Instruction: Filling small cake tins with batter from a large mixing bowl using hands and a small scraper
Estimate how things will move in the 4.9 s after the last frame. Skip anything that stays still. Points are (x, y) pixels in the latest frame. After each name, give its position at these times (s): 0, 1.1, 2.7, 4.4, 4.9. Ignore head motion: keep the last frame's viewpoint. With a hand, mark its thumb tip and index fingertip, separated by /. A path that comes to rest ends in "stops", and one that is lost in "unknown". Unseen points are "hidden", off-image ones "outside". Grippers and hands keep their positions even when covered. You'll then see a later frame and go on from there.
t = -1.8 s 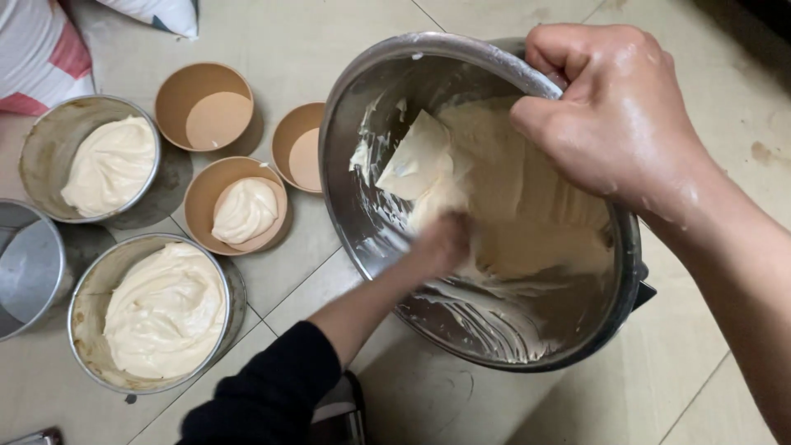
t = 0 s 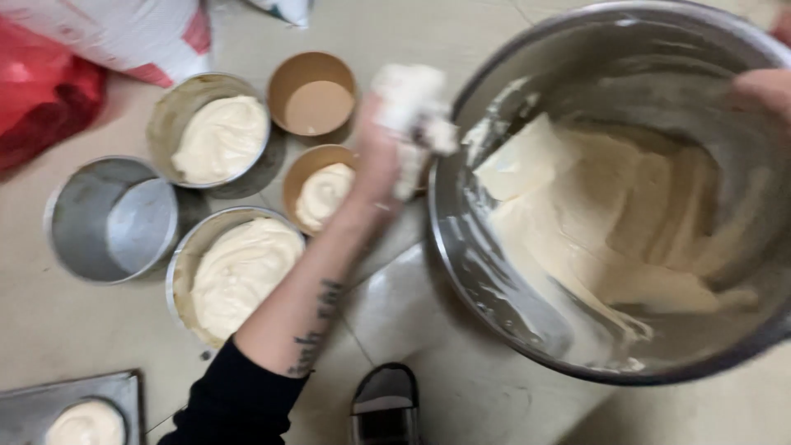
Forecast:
large steel mixing bowl: (622, 193) (610, 223) (651, 207) (687, 209) (687, 209)
left hand: (399, 90)/(420, 74) (558, 249)/(558, 259) (538, 153)/(543, 135) (461, 161)/(492, 167) (416, 93)/(412, 107)
right hand: (741, 90)/(744, 44) (738, 155)/(761, 175) (771, 113)/outside unknown

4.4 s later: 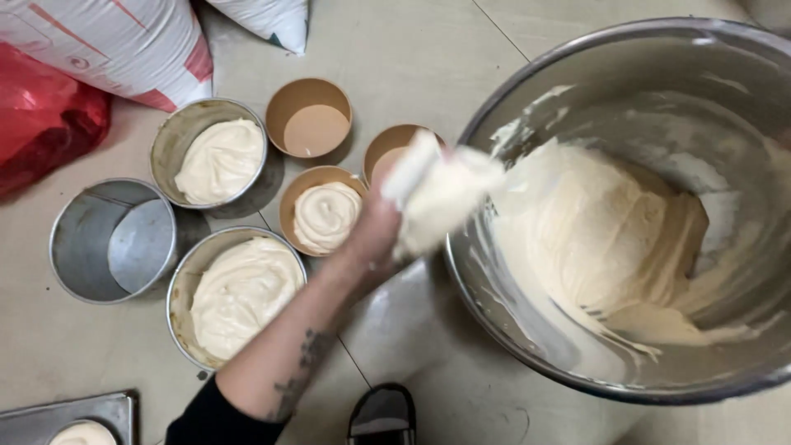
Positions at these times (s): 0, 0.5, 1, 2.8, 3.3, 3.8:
large steel mixing bowl: (649, 210) (649, 210) (613, 212) (665, 215) (665, 215) (671, 223)
left hand: (438, 164)/(468, 170) (401, 104)/(397, 118) (607, 139)/(614, 130) (510, 206)/(542, 209) (406, 109)/(405, 113) (549, 113)/(560, 94)

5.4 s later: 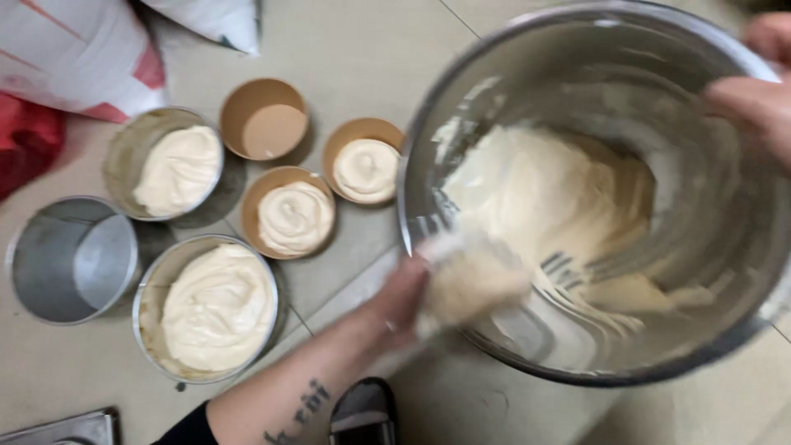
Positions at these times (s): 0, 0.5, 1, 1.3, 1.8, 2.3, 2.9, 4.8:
large steel mixing bowl: hidden (613, 186) (601, 195) (543, 206) (541, 211) (515, 216) (513, 213) (536, 195)
white dough scraper: (476, 169) (476, 169) (474, 158) (473, 154) hidden hidden (481, 176) outside
left hand: (468, 241)/(501, 236) (372, 104)/(372, 114) (488, 108)/(484, 97) (474, 198)/(479, 179) (499, 192)/(504, 185) (505, 220)/(525, 219) (463, 189)/(462, 197) (8, 275)/outside

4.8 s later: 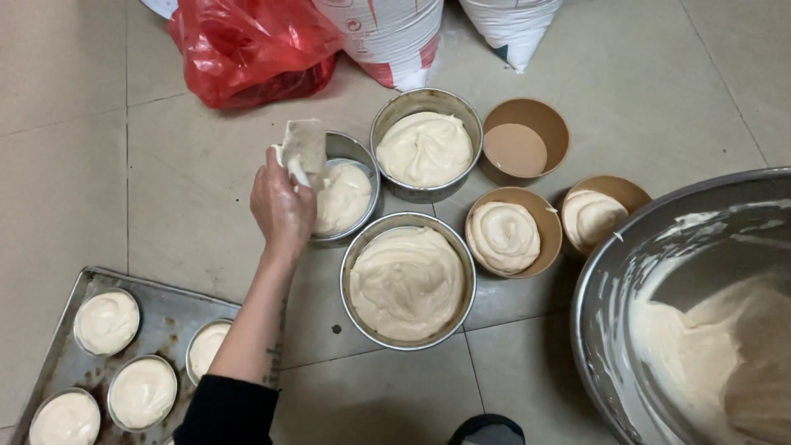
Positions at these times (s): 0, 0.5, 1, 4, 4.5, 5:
large steel mixing bowl: (711, 324) (711, 324) (678, 344) (753, 331) (688, 349) (689, 343)
white dough scraper: (304, 151) (523, 152) hidden (576, 188) (660, 244) (714, 281)
left hand: (293, 185)/(281, 152) (506, 205)/(493, 131) (658, 316)/(664, 311) (582, 249)/(536, 191) outside (679, 287)/(673, 288)

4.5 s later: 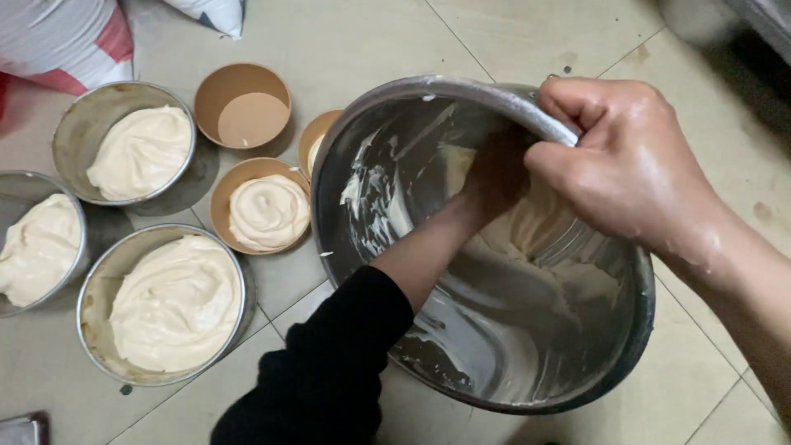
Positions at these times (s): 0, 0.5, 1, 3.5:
large steel mixing bowl: (483, 245) (489, 238) (486, 243) (525, 217)
white dough scraper: (373, 172) (472, 179) (478, 242) (336, 161)
left hand: (515, 143)/(524, 122) (448, 196)/(448, 199) (456, 238)/(471, 230) (303, 215)/(285, 201)
right hand: (550, 151)/(549, 167) (559, 148)/(581, 164) (551, 150)/(579, 163) (596, 97)/(604, 73)

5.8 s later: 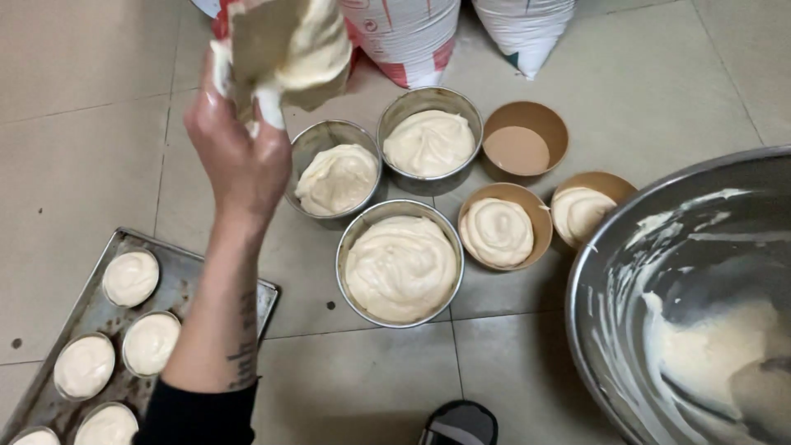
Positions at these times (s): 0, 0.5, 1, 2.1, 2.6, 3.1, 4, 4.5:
large steel mixing bowl: (704, 309) (704, 309) outside (767, 314) (757, 330) (787, 329) outside outside
white dough scraper: (287, 52) (273, 98) (775, 282) (741, 412) (429, 45) (513, 72) outside outside
left hand: (272, 86)/(260, 28) (266, 122)/(257, 91) (683, 256)/(744, 243) (695, 386)/(726, 384) (398, 84)/(402, 50) (499, 96)/(484, 49) outside outside

